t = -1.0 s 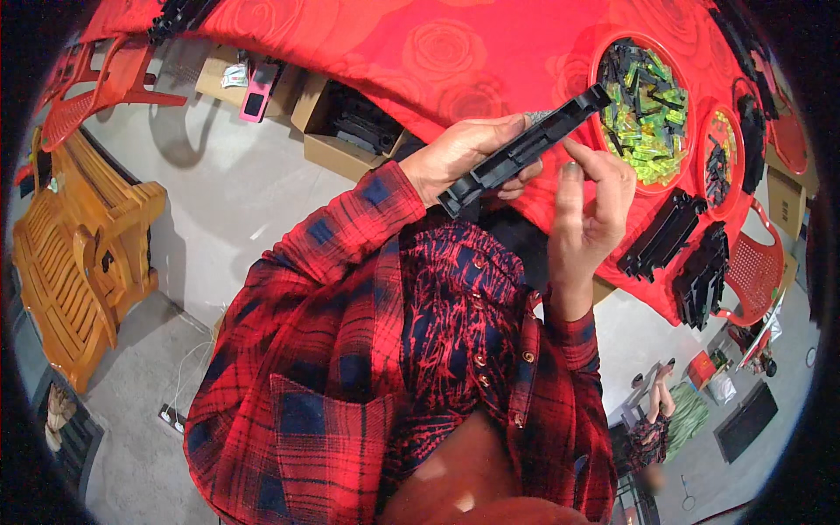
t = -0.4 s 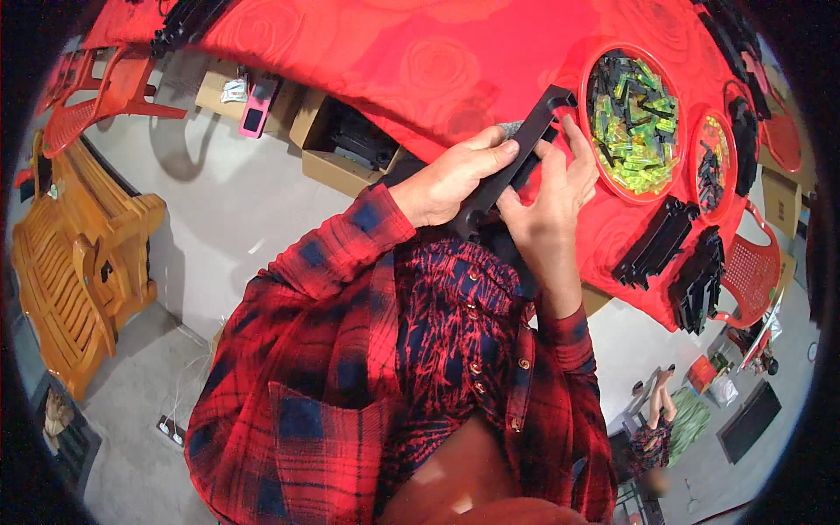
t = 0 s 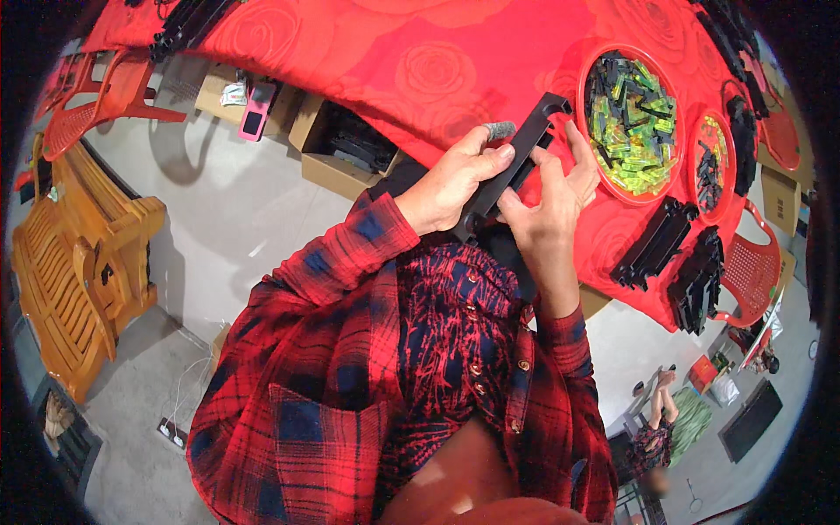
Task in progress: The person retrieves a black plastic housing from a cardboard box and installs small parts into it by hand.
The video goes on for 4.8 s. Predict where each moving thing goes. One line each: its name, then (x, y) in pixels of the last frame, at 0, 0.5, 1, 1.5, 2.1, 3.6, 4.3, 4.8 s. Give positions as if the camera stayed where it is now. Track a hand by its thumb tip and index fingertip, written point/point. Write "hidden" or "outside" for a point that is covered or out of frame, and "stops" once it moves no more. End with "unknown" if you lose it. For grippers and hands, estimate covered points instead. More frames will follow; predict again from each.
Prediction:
long black plastic housing: (512, 164) (507, 167) (506, 166) (507, 157) (507, 161) (500, 146) (506, 154) (497, 155)
left hand: (508, 147)/(518, 134) (502, 147)/(513, 135) (503, 147)/(514, 136) (493, 137)/(522, 135) (493, 134)/(513, 122) (482, 126)/(485, 107) (493, 133)/(491, 114) (479, 137)/(480, 113)
right hand: (505, 186)/(531, 148) (504, 185)/(527, 149) (504, 187)/(526, 149) (525, 160)/(556, 137) (508, 153)/(512, 143) (503, 172)/(526, 129) (499, 180)/(518, 140) (486, 177)/(506, 136)

